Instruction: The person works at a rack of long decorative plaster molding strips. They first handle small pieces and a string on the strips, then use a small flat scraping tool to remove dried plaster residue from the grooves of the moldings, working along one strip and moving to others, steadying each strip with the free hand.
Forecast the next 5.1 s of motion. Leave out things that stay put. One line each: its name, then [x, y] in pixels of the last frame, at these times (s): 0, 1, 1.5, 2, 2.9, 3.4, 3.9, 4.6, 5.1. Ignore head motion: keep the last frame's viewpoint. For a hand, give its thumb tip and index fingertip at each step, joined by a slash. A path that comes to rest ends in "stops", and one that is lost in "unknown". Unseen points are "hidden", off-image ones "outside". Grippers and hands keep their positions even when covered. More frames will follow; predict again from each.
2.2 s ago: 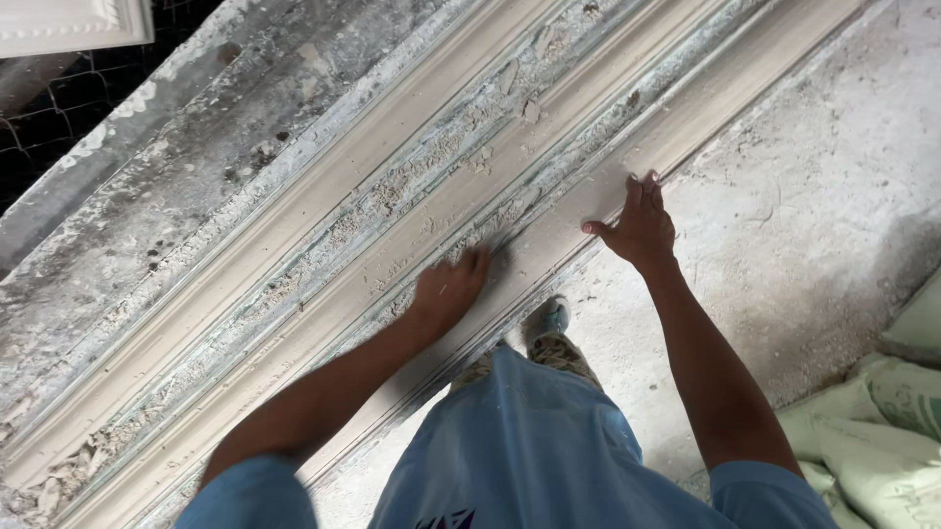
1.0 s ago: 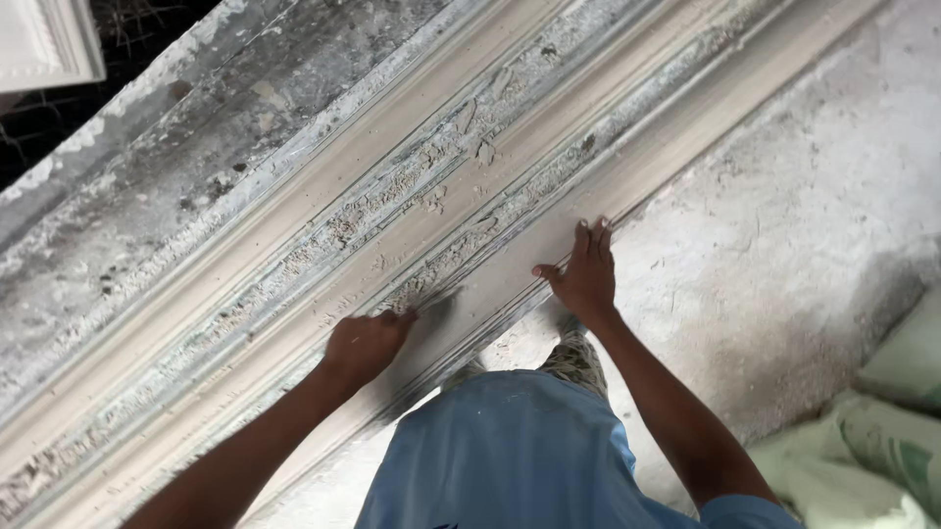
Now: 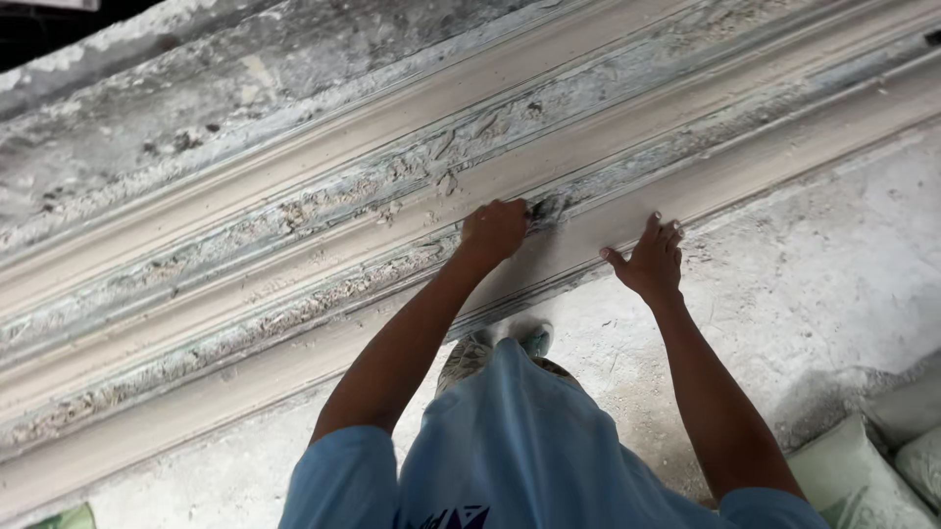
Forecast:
small flat metal scraper with dark handle: [535, 210] [496, 258] [629, 204] [548, 210] [711, 145] [651, 192] [584, 216] [650, 176] [732, 147]
left hand: [519, 224]/[513, 217] [470, 277]/[487, 253] [608, 218]/[610, 211] [540, 219]/[528, 223] [699, 159]/[682, 160] [625, 216]/[625, 208] [548, 241]/[571, 220] [634, 198]/[622, 194] [710, 167]/[707, 157]
right hand: [596, 249]/[661, 206] [598, 252]/[661, 210] [598, 257]/[661, 218] [583, 263]/[637, 228] [723, 192]/[788, 151] [722, 192]/[791, 151] [728, 194]/[790, 152] [780, 173]/[804, 144] [815, 150]/[881, 96]

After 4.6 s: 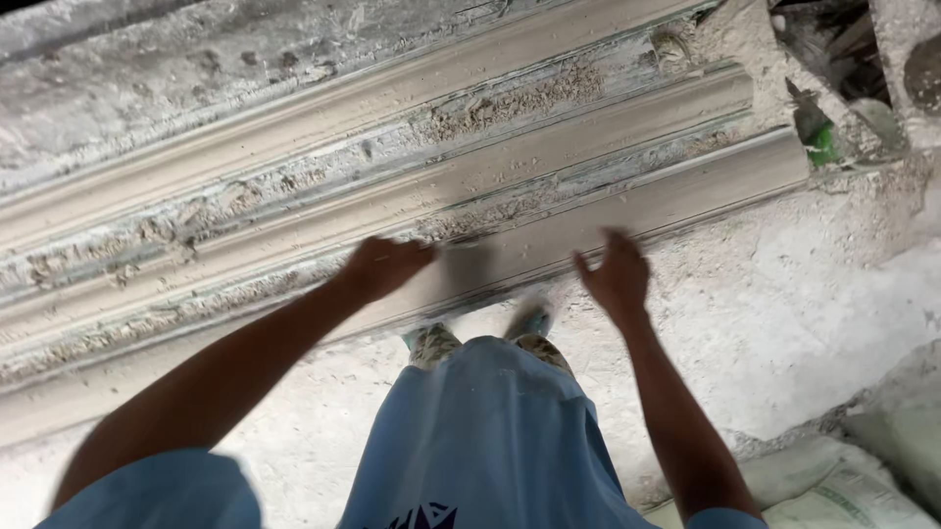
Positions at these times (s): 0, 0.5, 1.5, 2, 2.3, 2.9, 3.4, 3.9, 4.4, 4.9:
small flat metal scraper with dark handle: [447, 245] [520, 227] [452, 242] [490, 233] [601, 190] [616, 228] [597, 221] [538, 225] [673, 172] [719, 146]
left hand: [421, 269]/[422, 260] [495, 245]/[497, 234] [446, 251]/[447, 242] [481, 243]/[476, 237] [586, 203]/[576, 189] [586, 241]/[588, 231] [577, 239]/[583, 225] [522, 238]/[541, 217] [662, 177]/[670, 168] [710, 161]/[700, 155]
right hand: [572, 255]/[606, 226] [606, 236]/[674, 189] [613, 242]/[684, 202] [613, 245]/[686, 205] [612, 247]/[684, 207] [610, 254]/[678, 217] [599, 254]/[666, 220] [710, 206]/[793, 172] [713, 206]/[764, 180] [709, 205]/[757, 166]

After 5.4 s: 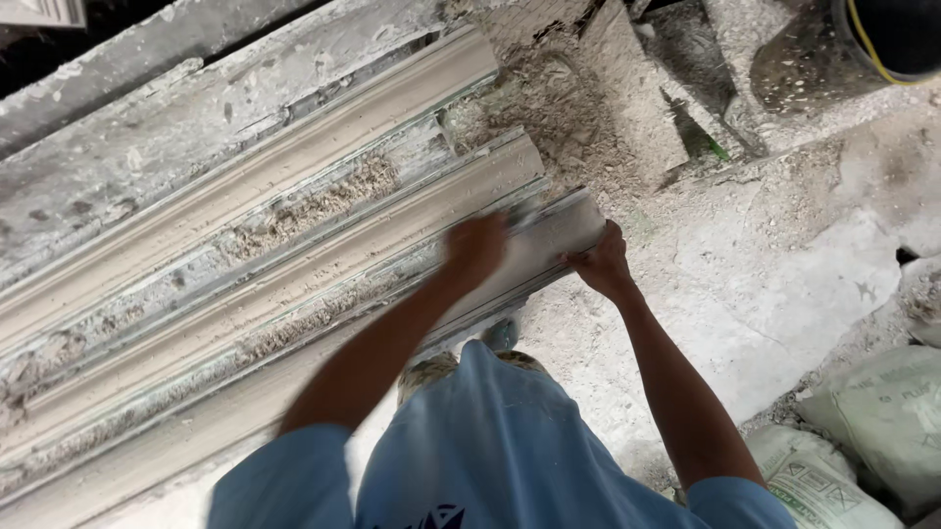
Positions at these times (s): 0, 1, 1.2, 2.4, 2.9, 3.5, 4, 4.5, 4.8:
small flat metal scraper with dark handle: [513, 216] [535, 243] [535, 239] [535, 218] [267, 423] outside outside outside outside
left hand: [508, 221]/[504, 220] [520, 250]/[530, 230] [593, 207]/[605, 185] [535, 231]/[533, 206] [291, 438]/[272, 434] outside outside outside outside
right hand: [553, 254]/[596, 209] [547, 260]/[589, 208] [566, 248]/[605, 213] [577, 266]/[574, 270] [420, 390]/[431, 388] outside outside outside outside

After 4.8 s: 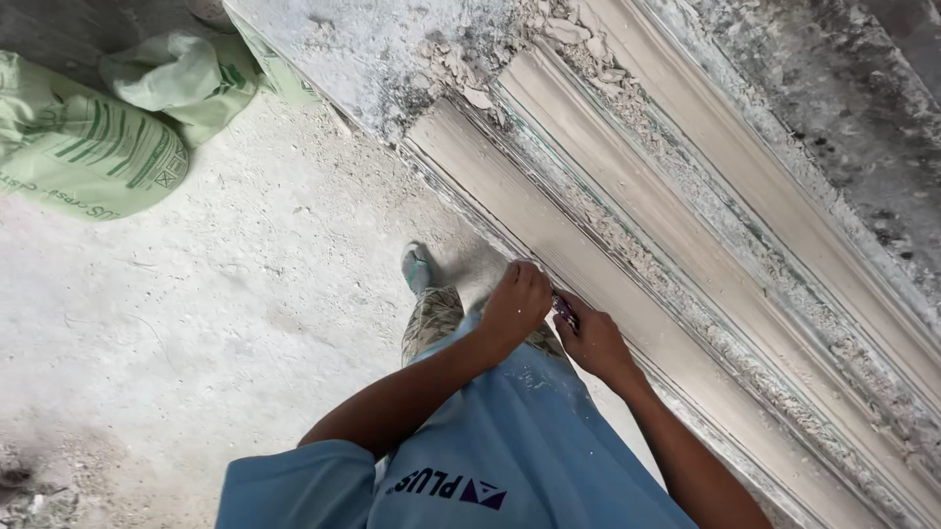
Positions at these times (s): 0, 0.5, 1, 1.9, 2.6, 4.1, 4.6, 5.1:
small flat metal scraper with dark handle: [560, 306] [517, 275] [491, 246] [408, 173] [468, 185] [404, 171] [554, 299] [669, 404]
left hand: [529, 288]/[524, 272] [487, 253]/[484, 229] [466, 235]/[465, 212] [397, 193]/[405, 177] [445, 165]/[466, 176] [362, 137]/[411, 162] [527, 281]/[557, 290] [667, 404]/[665, 397]
right hand: [555, 315]/[557, 285] [509, 287]/[508, 247] [484, 255]/[484, 221] [532, 326]/[544, 308] [605, 329]/[648, 361] [594, 333]/[636, 365] [596, 375]/[630, 376] [608, 399]/[609, 390]

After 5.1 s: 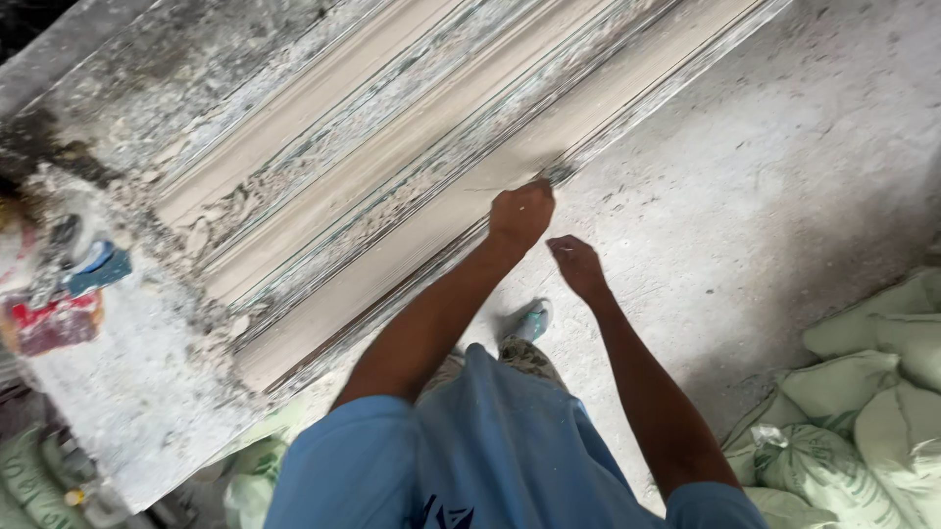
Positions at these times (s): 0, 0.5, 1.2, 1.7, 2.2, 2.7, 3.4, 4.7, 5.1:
small flat metal scraper with dark handle: [548, 179] [471, 240] [414, 291] [521, 207] [640, 115] [630, 101] [680, 51] [632, 119] outside
left hand: [546, 184]/[543, 181] [451, 273]/[469, 237] [391, 323]/[423, 290] [499, 234]/[521, 203] [636, 123]/[632, 124] [616, 107]/[609, 106] [661, 67]/[658, 59] [596, 154]/[620, 119] outside
right hand: [545, 232]/[540, 226] [606, 255]/[609, 246] [575, 163]/[599, 120] [655, 170]/[657, 151] [648, 137]/[659, 114] [705, 66]/[734, 31] [707, 43]/[748, 7] [793, 87]/[796, 76] outside

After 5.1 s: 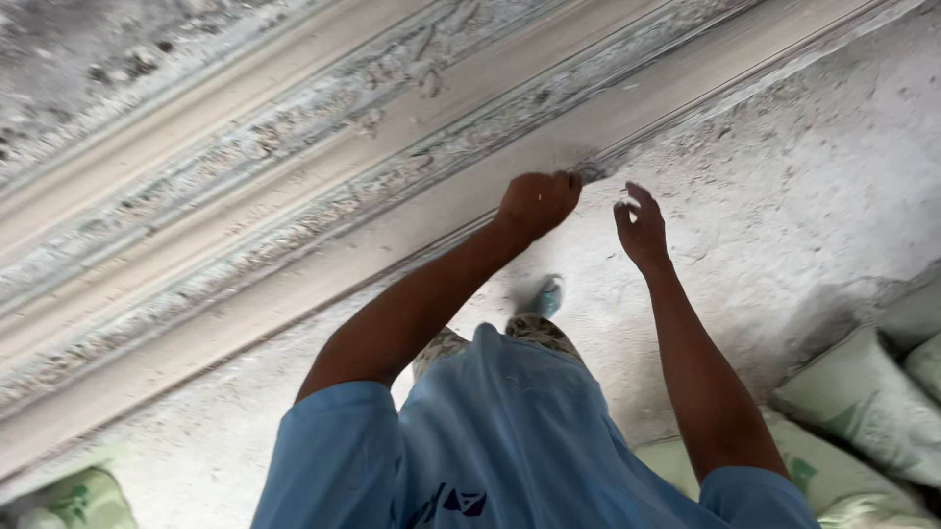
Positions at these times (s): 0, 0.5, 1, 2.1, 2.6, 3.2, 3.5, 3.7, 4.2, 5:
small flat metal scraper with dark handle: [584, 175] [405, 249] [390, 262] [496, 213] [648, 138] [525, 211] [572, 180] [596, 167] [554, 175] [561, 192]
left hand: [565, 191]/[570, 173] [382, 267]/[393, 243] [381, 284]/[392, 267] [469, 236]/[488, 209] [611, 158]/[620, 152] [494, 247]/[508, 218] [546, 201]/[554, 176] [574, 186]/[580, 168] [547, 200]/[553, 175] [539, 213]/[561, 183]
right hand: [614, 191]/[626, 167] [609, 142]/[686, 100] [607, 150]/[683, 110] [613, 154]/[686, 111] [622, 156]/[690, 108] [613, 154]/[686, 110] [661, 158]/[687, 123] [698, 179]/[691, 191] [741, 71]/[792, 31] [762, 88]/[780, 49]

